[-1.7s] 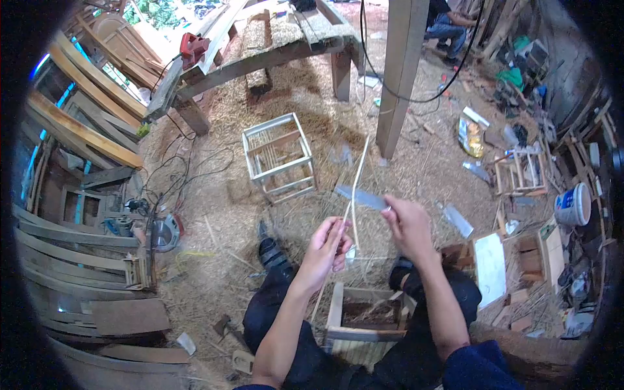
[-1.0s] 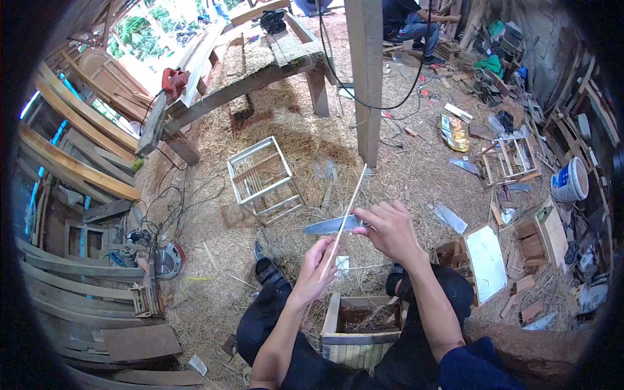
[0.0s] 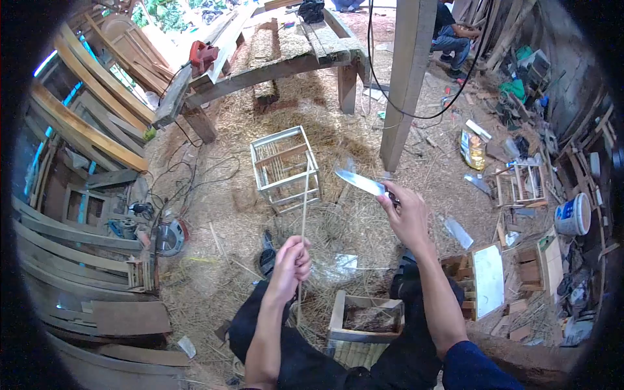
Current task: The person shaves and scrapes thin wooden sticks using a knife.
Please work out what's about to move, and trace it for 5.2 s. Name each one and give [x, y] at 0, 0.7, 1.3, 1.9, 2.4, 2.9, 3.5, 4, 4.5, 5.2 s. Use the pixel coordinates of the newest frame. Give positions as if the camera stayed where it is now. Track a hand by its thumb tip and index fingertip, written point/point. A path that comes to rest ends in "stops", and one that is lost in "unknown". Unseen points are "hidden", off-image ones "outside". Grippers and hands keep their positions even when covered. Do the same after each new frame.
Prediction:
steel knife with dark handle: [370, 186] [365, 181] [375, 182] [352, 226] [355, 229] [358, 237] [378, 206] [359, 228] [405, 197] [398, 199]
thin wooden stick: [303, 239] [364, 192] [368, 171] [368, 183] [377, 176] [380, 176] [370, 183] [378, 199] [366, 228] [366, 221]
left hand: [301, 242]/[308, 245] [356, 207]/[362, 207] [357, 216]/[358, 210] [355, 227]/[358, 219] [359, 229]/[361, 218] [361, 238]/[361, 222] [358, 235]/[364, 235] [358, 245]/[360, 236] [348, 253]/[350, 245] [342, 252]/[343, 243]
right hand: [382, 194]/[387, 181] [361, 193]/[358, 191] [359, 196]/[359, 199] [360, 233]/[366, 222] [364, 237]/[371, 224] [369, 244]/[378, 228] [386, 217]/[400, 216] [371, 237]/[384, 228] [405, 208]/[420, 214] [401, 214]/[416, 215]

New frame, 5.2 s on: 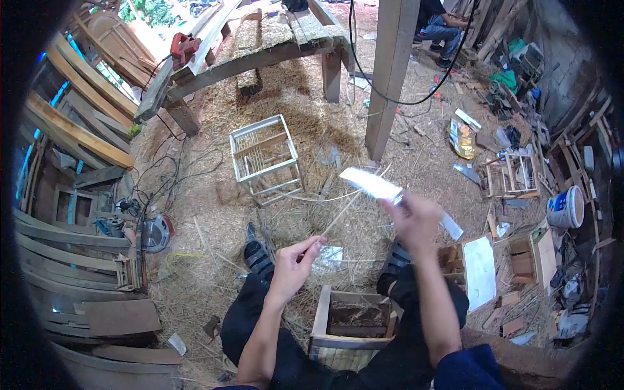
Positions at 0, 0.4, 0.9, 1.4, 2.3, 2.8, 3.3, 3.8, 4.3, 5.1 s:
steel knife with dark handle: [378, 187] [363, 193] [347, 222] [347, 234] [369, 196] [365, 197] [366, 200] [368, 204] [436, 182] [363, 229]
thin wooden stick: [344, 212] [350, 188] [356, 191] [374, 183] [327, 229] [332, 214] [336, 217] [330, 230] [317, 237] [341, 237]
left hand: [319, 246]/[320, 235] [330, 230]/[337, 224] [348, 222]/[350, 206] [350, 239]/[352, 220] [322, 232]/[333, 221] [327, 214]/[337, 218] [333, 214]/[341, 220] [328, 224]/[331, 237] [320, 234]/[322, 249] [341, 229]/[347, 245]
right hand: [382, 204]/[399, 205] [368, 205]/[378, 208] [353, 231]/[361, 221] [358, 243]/[369, 227] [380, 207]/[393, 204] [373, 210]/[386, 217] [371, 214]/[385, 212] [372, 217]/[390, 217] [436, 195]/[441, 200] [372, 237]/[385, 231]

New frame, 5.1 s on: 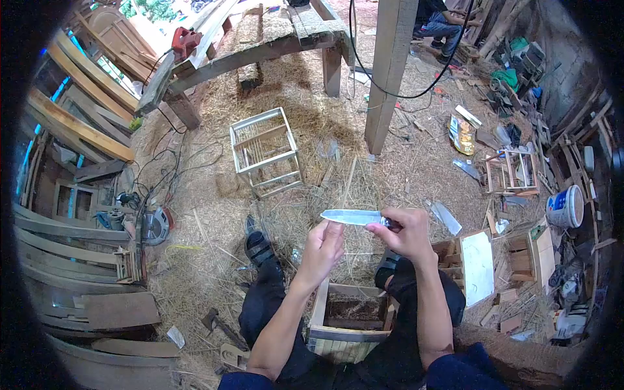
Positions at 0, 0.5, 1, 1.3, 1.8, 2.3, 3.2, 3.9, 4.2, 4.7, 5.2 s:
steel knife with dark handle: [360, 217] [397, 178] [392, 180] [343, 221] [344, 226] [352, 236] [342, 224] [348, 220] [349, 233] [339, 237] [421, 166]
thin wooden stick: [337, 224] [310, 232] [340, 236] [334, 231] [338, 239] [349, 247] [342, 235] [332, 229] [347, 229] [338, 232] [344, 233]
left hand: [337, 216]/[343, 233] [310, 220]/[314, 237] [344, 231]/[343, 248] [334, 222]/[337, 238] [349, 226]/[354, 228] [355, 240]/[360, 239] [349, 225]/[349, 204] [338, 225]/[336, 202] [354, 233]/[352, 208] [342, 238]/[342, 214] [367, 257]/[375, 230]
right hand: [368, 225]/[381, 220] [402, 192]/[410, 198] [392, 195]/[403, 200] [356, 231]/[367, 225] [354, 236]/[366, 231] [363, 244]/[375, 230] [359, 233]/[360, 218] [364, 228]/[362, 222] [362, 238]/[366, 224] [352, 241]/[362, 225] [425, 185]/[428, 185]

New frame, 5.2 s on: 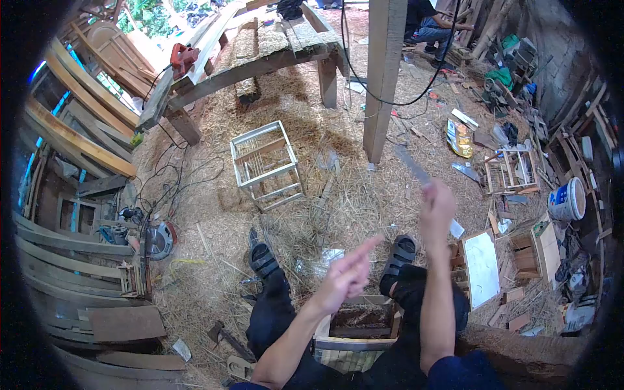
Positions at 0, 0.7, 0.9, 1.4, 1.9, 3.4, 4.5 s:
steel knife with dark handle: [417, 171] [352, 226] [347, 232] [380, 200] [405, 177] [316, 216] [343, 197]
thin wooden stick: [344, 240] [352, 241] [351, 244] [348, 245] [357, 245] [319, 220] [347, 192]
left hand: [367, 262]/[375, 236] [354, 229]/[355, 208] [352, 233]/[353, 211] [347, 245]/[351, 223] [352, 249]/[360, 230] [320, 216]/[319, 194] [345, 202]/[347, 181]
right hand: [422, 189]/[425, 189] [371, 234]/[372, 225] [365, 240]/[367, 230] [388, 214]/[392, 206] [413, 195]/[418, 188] [327, 224]/[338, 211] [354, 205]/[367, 190]

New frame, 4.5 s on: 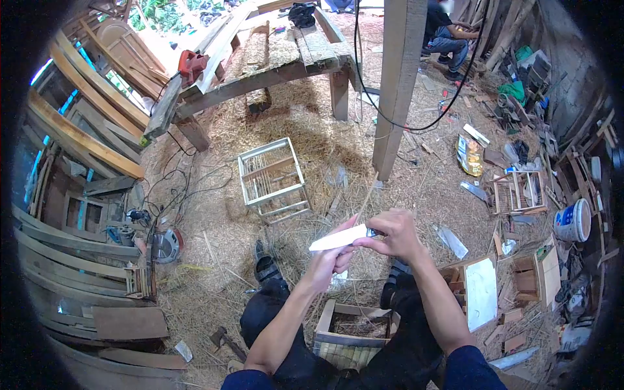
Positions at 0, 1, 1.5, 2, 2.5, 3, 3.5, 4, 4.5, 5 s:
steel knife with dark handle: [347, 236] [326, 220] [302, 237] [296, 225] [311, 228] [310, 249] [314, 255] [320, 264] [356, 228] [323, 244]
thin wooden stick: [351, 230] [330, 239] [229, 219] [233, 172] [283, 173] [321, 179] [343, 189] [358, 186] [341, 222] [304, 247]
left hand: [349, 242]/[353, 218] [329, 247]/[331, 238] [288, 249]/[286, 239] [283, 237]/[292, 236] [297, 242]/[305, 246] [320, 250]/[328, 250] [323, 253]/[329, 248] [325, 265]/[330, 262] [318, 281]/[325, 284] [302, 264]/[311, 262]
right hand: [357, 245]/[371, 230] [338, 234]/[345, 219] [315, 250]/[319, 246] [294, 249]/[291, 241] [312, 247]/[315, 243] [326, 261]/[327, 246] [333, 264]/[335, 251] [337, 272]/[340, 253] [370, 242]/[376, 227] [334, 260]/[344, 245]

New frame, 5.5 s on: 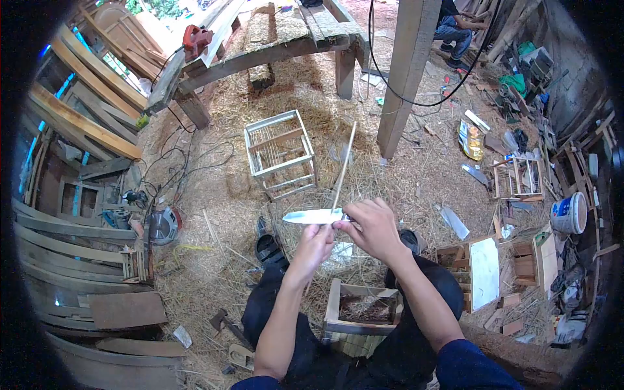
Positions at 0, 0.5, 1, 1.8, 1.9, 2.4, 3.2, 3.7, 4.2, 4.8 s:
steel knife with dark handle: [323, 216] [348, 184] [370, 165] [358, 174] [334, 201] [374, 170] [333, 184] [386, 186] [339, 231] [342, 251]
thin wooden stick: [333, 207] [350, 198] [344, 215] [336, 220] [334, 220] [340, 222] [336, 209] [376, 202] [353, 188] [372, 191]
left hand: [330, 221]/[335, 226] [347, 204]/[353, 208] [346, 207]/[354, 213] [342, 214]/[346, 219] [341, 211]/[346, 217] [345, 212]/[349, 222] [338, 214]/[344, 218] [348, 238]/[354, 241] [342, 236]/[345, 220] [350, 253]/[351, 230]
right hand: [341, 224]/[351, 213] [363, 191]/[374, 183] [379, 175]/[390, 172] [366, 188]/[378, 187] [346, 209]/[359, 203] [378, 182]/[392, 179] [338, 202]/[341, 198] [378, 197]/[377, 198] [354, 244]/[360, 230] [361, 259]/[367, 240]

